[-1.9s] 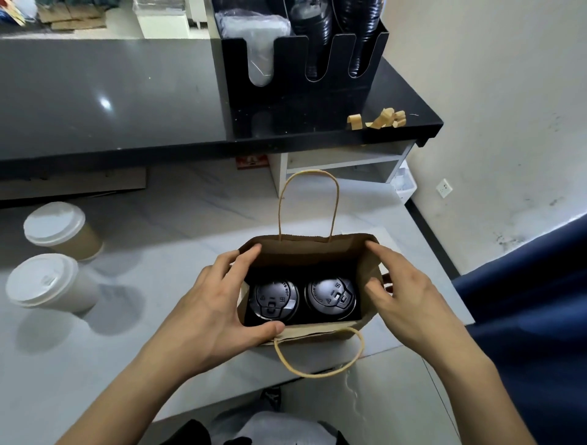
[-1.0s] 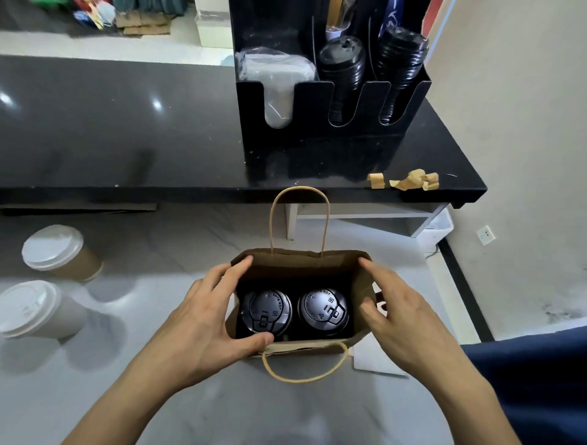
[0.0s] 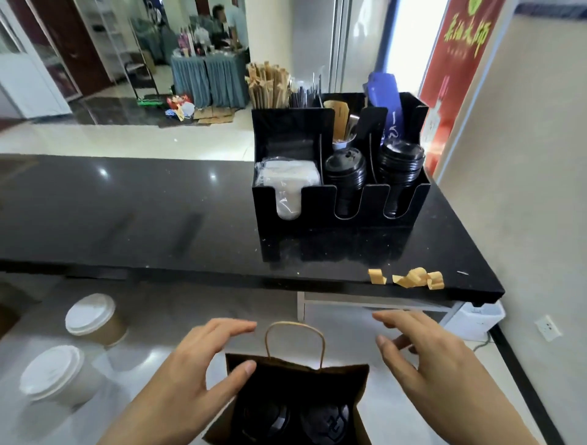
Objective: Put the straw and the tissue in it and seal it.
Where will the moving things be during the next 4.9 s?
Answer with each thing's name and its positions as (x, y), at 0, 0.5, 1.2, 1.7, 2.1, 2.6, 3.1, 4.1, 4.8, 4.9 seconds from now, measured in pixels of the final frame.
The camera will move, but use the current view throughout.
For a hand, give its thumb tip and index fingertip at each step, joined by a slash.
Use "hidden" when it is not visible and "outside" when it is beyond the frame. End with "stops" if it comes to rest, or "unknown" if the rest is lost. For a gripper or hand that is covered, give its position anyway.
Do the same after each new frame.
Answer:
wrapped black straws: hidden hidden hidden hidden hidden (299, 89) (307, 87) (319, 34) (320, 93) (319, 128)
left hand: (255, 368)/(261, 320) (291, 211)/(299, 179) (307, 113)/(313, 99) (293, 117)/(298, 103) (290, 120)/(294, 104) (288, 120)/(291, 105) (287, 118)/(292, 103) (288, 95)/(294, 80) (305, 149)/(315, 142) (304, 180)/(314, 173)
right hand: (375, 335)/(364, 310) (347, 198)/(340, 193) (316, 85)/(318, 91) (295, 95)/(308, 89) (299, 96)/(305, 94) (292, 101)/(300, 97) (306, 78)/(310, 80) (322, 4)/outside (339, 36)/(339, 30) (338, 70)/(336, 61)

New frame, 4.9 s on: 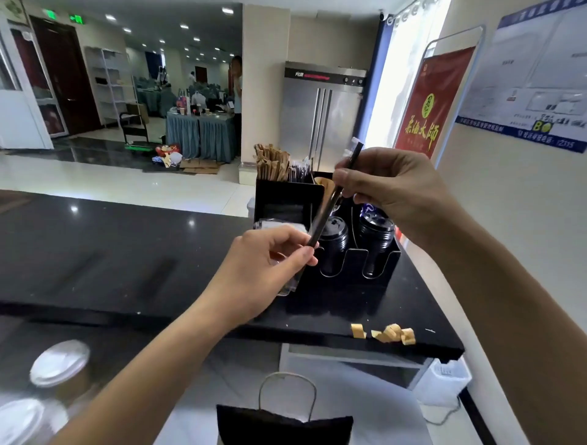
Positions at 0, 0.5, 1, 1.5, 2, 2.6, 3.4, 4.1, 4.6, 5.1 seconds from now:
brown paper bag: (284, 429) (284, 429) (284, 429) (284, 429) outside outside outside outside outside outside
wrapped black straws: (326, 213) (313, 313) (355, 370) (324, 436) outside (259, 434) hidden hidden hidden hidden
left hand: (311, 249)/(319, 245) (286, 366)/(300, 353) (265, 423)/(273, 395) outside outside/(244, 410) outside/(243, 412) outside/(242, 413) outside/(241, 414) outside/(239, 416) outside/(240, 417)
right hand: (342, 179)/(339, 170) (328, 316)/(316, 299) (365, 370)/(358, 357) outside/(325, 437) outside (277, 437)/(269, 428) outside outside outside outside

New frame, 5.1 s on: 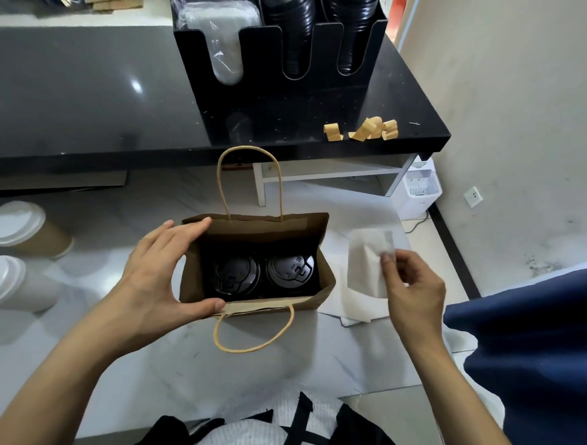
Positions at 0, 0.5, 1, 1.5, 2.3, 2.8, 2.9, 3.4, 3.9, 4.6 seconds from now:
white tissue: (370, 263) (252, 260) (268, 268) (268, 268) (268, 268) (268, 268) (268, 268) (268, 268) (268, 268) hidden
white tissue: (353, 303) (353, 303) (353, 303) (353, 303) (352, 276) (352, 276) (351, 275) (340, 251) (247, 245) (244, 251)
left hand: (223, 312)/(210, 221) (219, 308)/(208, 219) (224, 307)/(210, 218) (220, 305)/(211, 220) (220, 303)/(210, 220) (218, 301)/(209, 222) (218, 300)/(209, 222) (217, 300)/(208, 220) (218, 301)/(208, 219) (190, 257)/(189, 216)
right hand: (386, 252)/(382, 256) (258, 270)/(260, 272) (321, 231)/(319, 237) (344, 329)/(341, 304) (354, 291)/(355, 291) (351, 300)/(349, 303) (349, 299)/(347, 301) (361, 241)/(366, 235) (261, 267)/(253, 274) (305, 227)/(302, 225)

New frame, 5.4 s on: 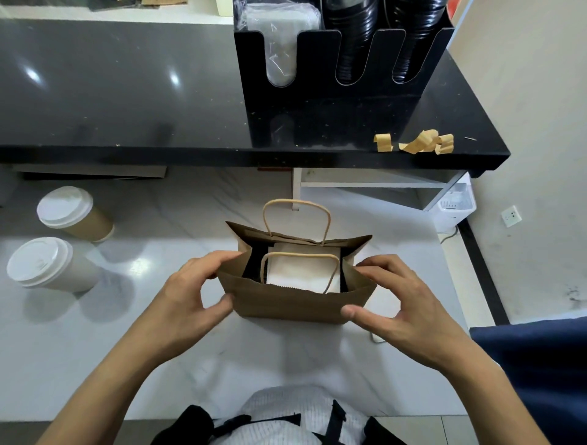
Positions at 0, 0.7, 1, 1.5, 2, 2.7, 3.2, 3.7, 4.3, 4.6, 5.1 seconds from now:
brown paper bag: (297, 280) (297, 282) (298, 281) (299, 283) (298, 282) (296, 279) (295, 280) (297, 281) (299, 288) (299, 290) (296, 295)
tan sealing sticker: (383, 142) (383, 142) (383, 142) (383, 142) (383, 142) (383, 142) (383, 142) (382, 117) (372, 203) (377, 244) (273, 296)
left hand: (235, 295)/(245, 261) (239, 276)/(237, 273) (241, 268)/(225, 237) (246, 272)/(246, 255) (252, 269)/(253, 258) (245, 267)/(251, 257) (245, 269)/(252, 261) (248, 270)/(252, 260) (247, 275)/(251, 265) (247, 279)/(251, 270) (252, 287)/(256, 276)
right hand: (347, 306)/(347, 278) (352, 296)/(355, 293) (349, 285)/(357, 277) (352, 276)/(354, 260) (353, 274)/(354, 266) (372, 200)/(367, 195) (382, 150)/(394, 139) (382, 123)/(381, 121) (376, 198)/(385, 182) (379, 241)/(377, 239) (277, 289)/(272, 284)

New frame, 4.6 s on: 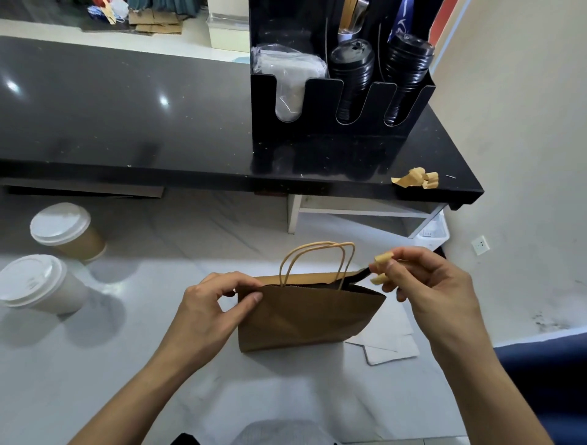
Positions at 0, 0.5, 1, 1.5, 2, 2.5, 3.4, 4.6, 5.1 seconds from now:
brown paper bag: (307, 310) (306, 314) (307, 316) (306, 319) (308, 316) (306, 316) (305, 315) (288, 326) (297, 328)
tan sealing sticker: (382, 266) (285, 315) (266, 311) (267, 311) (267, 321) (271, 316) (270, 311) (253, 304) (252, 291)
left hand: (257, 299)/(262, 290) (262, 307)/(267, 296) (255, 320)/(260, 310) (255, 323)/(264, 301) (253, 314)/(267, 303) (254, 311)/(266, 300) (266, 300)/(262, 304) (250, 292)/(255, 288) (255, 293)/(255, 283)
right hand: (384, 263)/(383, 262) (289, 308)/(286, 303) (267, 303)/(286, 312) (267, 299)/(286, 313) (266, 304)/(289, 312) (266, 310)/(288, 320) (271, 310)/(292, 325) (321, 321)/(339, 327) (349, 330)/(353, 313)

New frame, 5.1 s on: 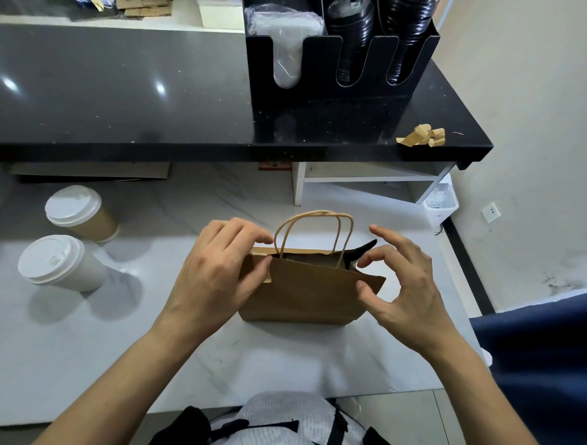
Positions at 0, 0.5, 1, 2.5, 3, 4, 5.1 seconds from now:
brown paper bag: (308, 287) (309, 284) (308, 279) (308, 262) (308, 262) (310, 265) (306, 268)
tan sealing sticker: (414, 137) (414, 137) (414, 137) (409, 133) (411, 106) (361, 224) (360, 239)
left hand: (265, 253)/(265, 244) (315, 273)/(320, 241) (339, 257)/(332, 243) (340, 252)/(336, 235) (340, 249)/(335, 235) (344, 243)/(339, 233) (348, 229)/(349, 228)
right hand: (359, 285)/(363, 269) (362, 269)/(364, 263) (363, 257)/(363, 245) (407, 129)/(408, 130) (405, 105)/(408, 107) (355, 218)/(348, 222) (366, 241)/(363, 241)

